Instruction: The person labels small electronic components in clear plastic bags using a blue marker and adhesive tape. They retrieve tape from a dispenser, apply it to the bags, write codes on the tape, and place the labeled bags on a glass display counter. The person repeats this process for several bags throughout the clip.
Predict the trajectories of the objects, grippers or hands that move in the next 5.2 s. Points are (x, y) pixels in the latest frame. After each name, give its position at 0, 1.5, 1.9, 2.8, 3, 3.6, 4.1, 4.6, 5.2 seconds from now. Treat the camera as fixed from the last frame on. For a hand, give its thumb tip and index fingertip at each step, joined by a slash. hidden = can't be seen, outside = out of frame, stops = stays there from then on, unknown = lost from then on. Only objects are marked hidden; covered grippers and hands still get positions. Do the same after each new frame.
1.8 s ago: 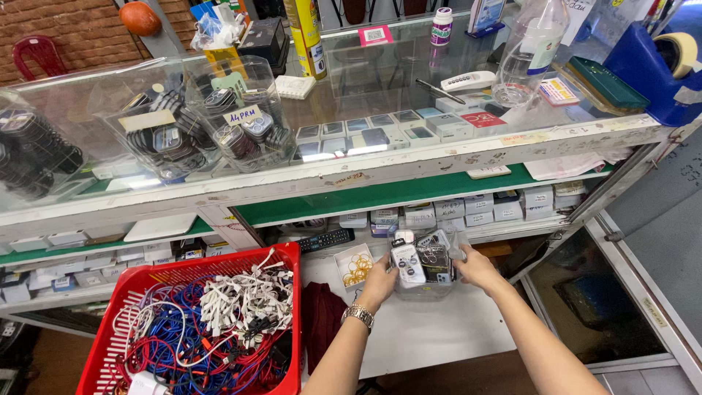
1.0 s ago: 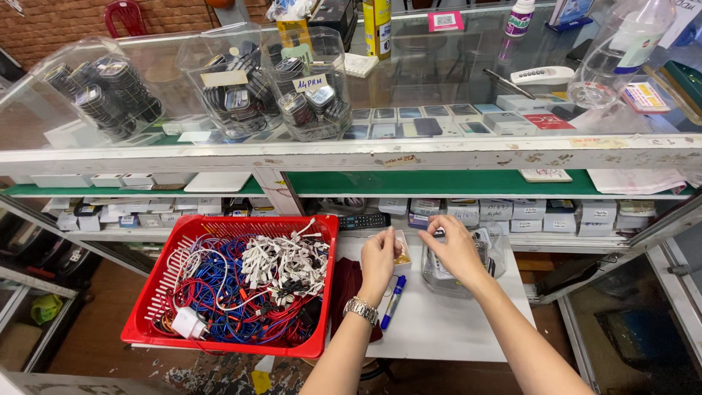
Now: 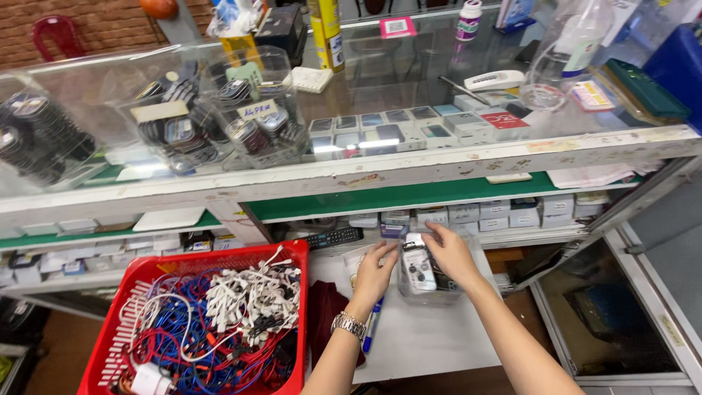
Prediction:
strip of beige masking tape: hidden outside outside outside outside (461, 228) (473, 260) (480, 271) (469, 261)
left hand: (396, 253)/(396, 242) outside outside outside outside (455, 215)/(455, 211) (393, 247)/(398, 249) (418, 288)/(424, 285) (427, 291)/(432, 288)
right hand: (423, 236)/(427, 223) outside outside outside outside/(696, 134) (466, 231)/(465, 233) (480, 262)/(479, 263) (483, 265)/(480, 268) (472, 265)/(467, 266)

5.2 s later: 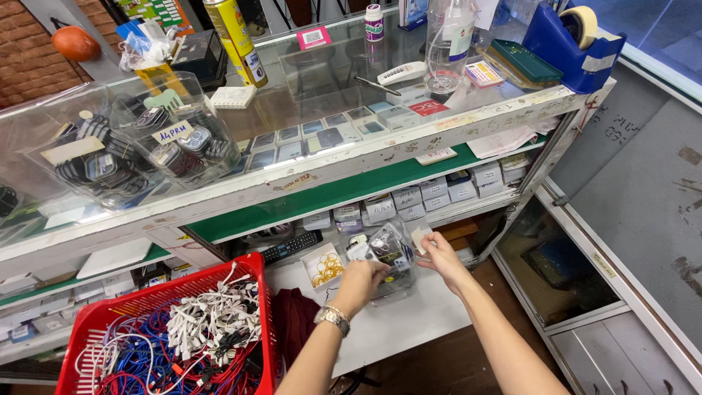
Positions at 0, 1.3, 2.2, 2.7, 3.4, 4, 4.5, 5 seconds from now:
clear plastic container of packaged parts (13PRM): (384, 261) (392, 266) (378, 267) (384, 268) (388, 263) (375, 273) (378, 269) (381, 273)
strip of beige masking tape: (421, 238) (415, 254) (376, 275) (385, 266) (400, 256) (362, 269) (361, 259) (368, 266)
left hand: (385, 273)/(389, 270) (349, 261)/(350, 242) (371, 263)/(380, 261) (377, 266)/(382, 266) (361, 281)/(359, 278) (361, 260)/(369, 257) (354, 263)/(364, 252) (357, 266)/(364, 258)
right hand: (424, 241)/(421, 244) (419, 255)/(415, 259) (381, 279)/(387, 275) (394, 268)/(398, 260) (403, 257)/(408, 259) (363, 273)/(368, 266) (363, 262)/(371, 257) (375, 273)/(383, 264)

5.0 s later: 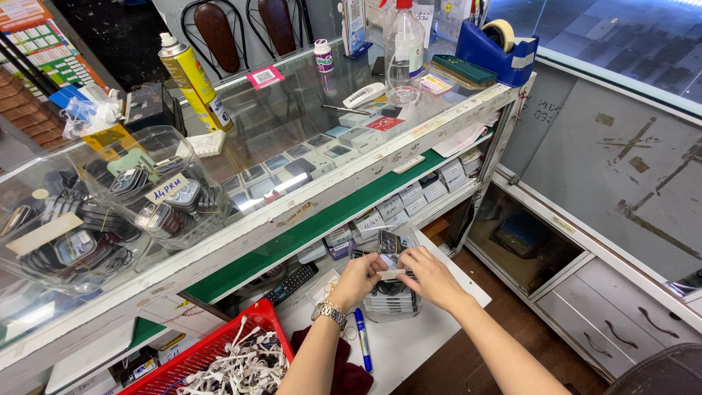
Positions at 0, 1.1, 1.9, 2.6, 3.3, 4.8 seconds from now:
clear plastic container of packaged parts (13PRM): (389, 283) (206, 378) (192, 386) (182, 391) outside outside
blue marker: (363, 339) (363, 339) (370, 335) (214, 364) (163, 363) outside
strip of beige masking tape: (392, 274) (215, 381) (203, 386) hidden hidden outside
blue marker cap: (367, 363) (367, 363) (373, 360) outside outside outside
left hand: (380, 278)/(384, 269) outside outside outside outside (127, 392)/outside
right hand: (402, 279)/(407, 268) (234, 371)/(242, 357) (366, 338)/(376, 313) (205, 363)/(217, 367) (168, 358)/(177, 360) (187, 391)/(193, 384)

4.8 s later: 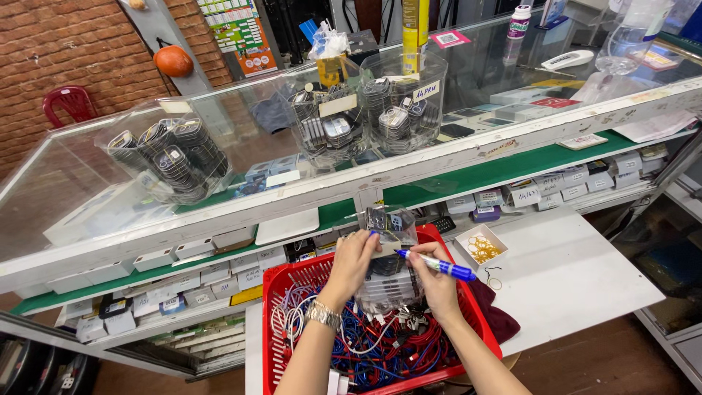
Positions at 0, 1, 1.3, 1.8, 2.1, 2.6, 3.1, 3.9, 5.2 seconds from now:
blue marker: (438, 266) (410, 277) (414, 277) (413, 278) (414, 278) (419, 278) (418, 278) (421, 278) (431, 244)
strip of beige masking tape: (386, 251) (391, 250) (390, 250) (390, 251) (391, 251) (392, 251) (392, 251) (393, 250) (395, 265)
blue marker cap: (373, 234) (376, 253) hidden hidden hidden hidden hidden hidden (375, 259)
left hand: (377, 238)/(377, 252) (377, 228)/(379, 248) (374, 229)/(372, 248) (368, 229)/(368, 244) (369, 228)/(368, 243) (370, 227)/(368, 244) (370, 227)/(369, 244) (371, 228)/(369, 243) (379, 264)/(373, 263)
right hand: (412, 256)/(413, 254) (385, 264)/(393, 261) (389, 262)/(397, 258) (390, 264)/(397, 259) (392, 263)/(398, 259) (396, 261)/(403, 259) (396, 260)/(403, 258) (400, 261)/(407, 259) (406, 247)/(404, 246)

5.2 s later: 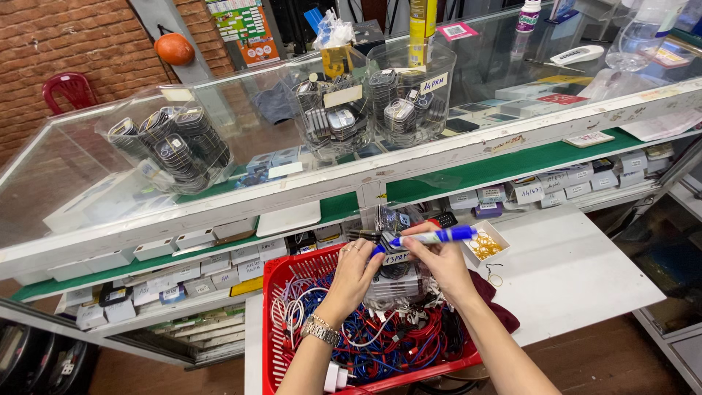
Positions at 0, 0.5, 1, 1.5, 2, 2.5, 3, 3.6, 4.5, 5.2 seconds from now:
clear plastic container of packaged parts (13PRM): (393, 263) (406, 254) (407, 257) (410, 262) (404, 259) (395, 256) (402, 254) (523, 220) (514, 92) (500, 76)
blue marker: (435, 237) (437, 227) (490, 241) (447, 285) (453, 282) (458, 279) stops
strip of beige masking tape: (397, 258) (404, 257) (410, 257) (413, 261) (405, 260) (399, 255) (412, 258) (548, 222) (543, 86) (532, 61)
blue marker cap: (377, 251) (409, 253) (465, 263) (454, 306) hidden hidden hidden hidden hidden hidden
left hand: (382, 256)/(375, 255) (417, 259)/(407, 251) (476, 268)/(463, 254) (433, 272)/(422, 266) (373, 252)/(343, 250) (364, 241)/(343, 239) (368, 242)/(364, 230) (504, 210)/(451, 197) (508, 129)/(479, 131) (402, 169)/(392, 166)
right hand: (410, 240)/(408, 238) (417, 238)/(417, 240) (467, 247)/(477, 264) (439, 290)/(445, 293) (453, 272)/(441, 271) (439, 245)/(431, 239) (433, 237)/(427, 214) (554, 241)/(560, 176) (536, 125)/(568, 92) (433, 150)/(423, 151)

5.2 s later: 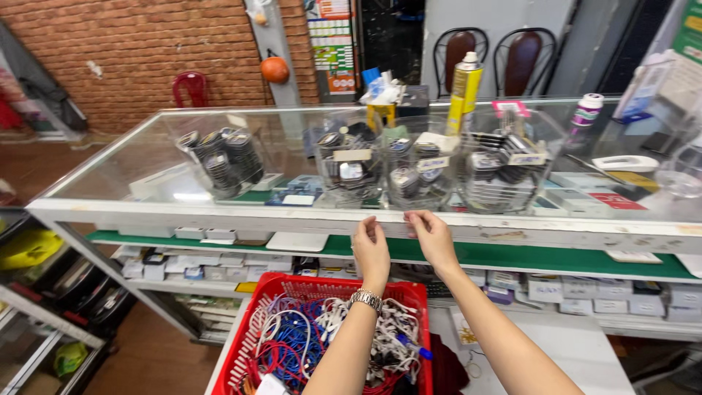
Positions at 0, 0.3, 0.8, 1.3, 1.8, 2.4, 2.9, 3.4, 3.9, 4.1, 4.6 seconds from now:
clear plastic container of dark stacked parts with blank label: (350, 162) (348, 162) (350, 163) (338, 179) (325, 244) (331, 329) (328, 325) (333, 329) (344, 313) (342, 308) (332, 305)
left hand: (379, 225)/(374, 219) (334, 208)/(309, 196) (327, 192)/(312, 173) (315, 212)/(297, 189) (290, 282)/(282, 255) (288, 331)/(291, 312) (287, 331)/(283, 316) (279, 289)/(298, 279) (303, 263)/(317, 263) (302, 266)/(316, 265) (291, 266)/(306, 263)
right hand: (412, 215)/(407, 213) (369, 197)/(378, 183) (368, 195)/(384, 180) (359, 210)/(375, 181) (354, 283)/(371, 247) (344, 379)/(366, 321) (367, 321)/(362, 301) (371, 290)/(360, 293) (390, 296)/(374, 296) (389, 296)/(376, 291) (375, 288)/(365, 280)

